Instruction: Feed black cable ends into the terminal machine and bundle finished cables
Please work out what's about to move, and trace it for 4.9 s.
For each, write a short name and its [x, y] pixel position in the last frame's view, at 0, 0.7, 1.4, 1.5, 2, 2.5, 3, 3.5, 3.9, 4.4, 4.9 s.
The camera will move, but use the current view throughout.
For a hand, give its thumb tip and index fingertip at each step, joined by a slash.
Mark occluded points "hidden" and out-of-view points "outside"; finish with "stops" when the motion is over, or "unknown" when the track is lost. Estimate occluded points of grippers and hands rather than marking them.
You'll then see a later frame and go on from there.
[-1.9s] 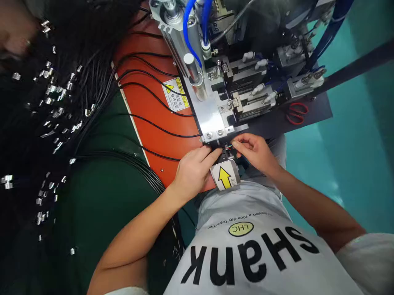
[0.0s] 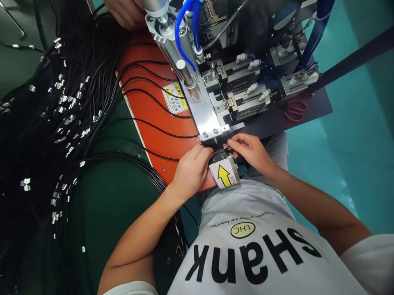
black cable: [154, 154] [150, 144] [149, 121] stops
black cable: hidden hidden hidden [138, 180] [151, 198] [147, 162] [146, 165] stops
left hand: [210, 157]/[214, 153] [199, 176]/[207, 159] [160, 193]/[163, 192] [156, 195]/[156, 198] [194, 242]/[194, 249] [210, 187]/[214, 183] [222, 183]/[223, 181] [225, 185]/[225, 185] [225, 182]/[224, 182] [223, 177]/[221, 175] [224, 179]/[224, 174]
right hand: [229, 142]/[229, 145] [230, 141]/[231, 148] [257, 156]/[251, 154] [256, 155]/[251, 154] [253, 166]/[247, 165] [223, 185]/[221, 178] [241, 172]/[239, 172] [231, 179]/[232, 180] [234, 178]/[235, 173] [229, 181]/[224, 182] [226, 176]/[228, 177]

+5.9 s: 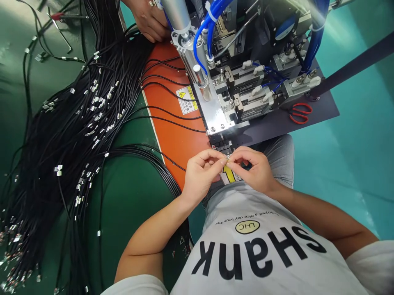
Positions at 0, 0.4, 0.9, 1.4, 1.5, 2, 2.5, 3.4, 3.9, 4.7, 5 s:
black cable: [165, 156] [166, 155] [165, 155] [166, 143] [167, 140] [169, 136] stops
left hand: [227, 160]/[225, 159] [228, 161]/[226, 163] [228, 161]/[225, 163] [219, 154]/[224, 151] [217, 151]/[224, 147] [215, 147]/[222, 143] stops
right hand: [229, 163]/[229, 166] [233, 161]/[228, 158] [229, 162]/[226, 160] [236, 144]/[236, 147] [233, 141]/[234, 144] [230, 138]/[233, 142] stops

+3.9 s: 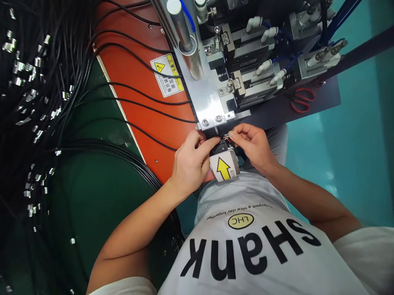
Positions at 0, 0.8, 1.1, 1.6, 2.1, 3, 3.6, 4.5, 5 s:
black cable: [144, 132] [143, 132] [143, 131] [144, 135] [142, 135] [144, 134] [139, 137] [141, 145] [141, 145]
left hand: [209, 148]/[220, 140] [209, 148]/[219, 140] [209, 149]/[219, 140] [210, 150]/[220, 140] [210, 150]/[220, 141] [212, 150]/[221, 141] [208, 157]/[214, 149] [175, 213]/[187, 201] [166, 226]/[169, 233]
right hand: [228, 134]/[232, 138] [231, 131]/[231, 136] [228, 131]/[231, 136] [232, 142]/[231, 143] [235, 138]/[231, 133] [228, 132]/[231, 138] [236, 140]/[232, 135] [260, 146]/[254, 151] [263, 168]/[260, 168]

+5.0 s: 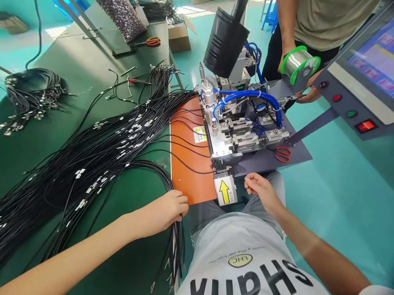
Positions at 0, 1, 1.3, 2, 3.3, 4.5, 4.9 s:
black cable: [172, 188] [182, 186] [187, 186] [193, 187] [188, 187] stops
left hand: [182, 215]/[182, 221] [216, 195]/[213, 196] [229, 196]/[230, 191] [229, 201]/[235, 201] [228, 196]/[229, 197] [230, 192]/[230, 191] [231, 192]/[228, 190]
right hand: [246, 179]/[247, 183] [231, 197]/[230, 186] [233, 194]/[234, 190] [239, 191]/[240, 195] [235, 189]/[235, 189] [228, 195]/[230, 196] [227, 193]/[229, 195]

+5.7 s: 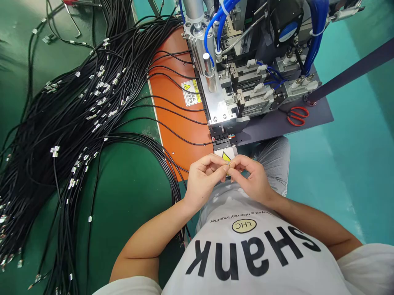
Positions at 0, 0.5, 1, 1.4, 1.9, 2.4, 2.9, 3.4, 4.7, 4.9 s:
right hand: [229, 170]/[231, 174] [229, 170]/[231, 174] [232, 168]/[229, 165] [230, 167]/[230, 169] [229, 169]/[231, 168] [230, 168]/[232, 170] [229, 167]/[231, 168] [233, 166]/[232, 165] [237, 161]/[239, 167] [236, 161]/[239, 165]

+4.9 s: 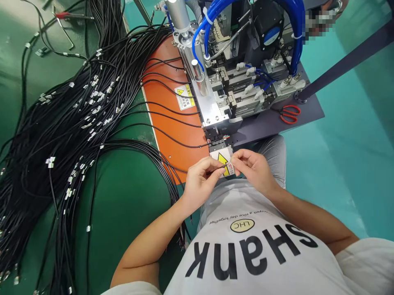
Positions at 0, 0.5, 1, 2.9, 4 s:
black cable: [174, 167] [174, 167] [175, 167] hidden [162, 160]
right hand: [230, 161]/[233, 164] [231, 164]/[231, 165] [231, 165]/[231, 165] [228, 168]/[225, 167] [218, 163]/[218, 165]

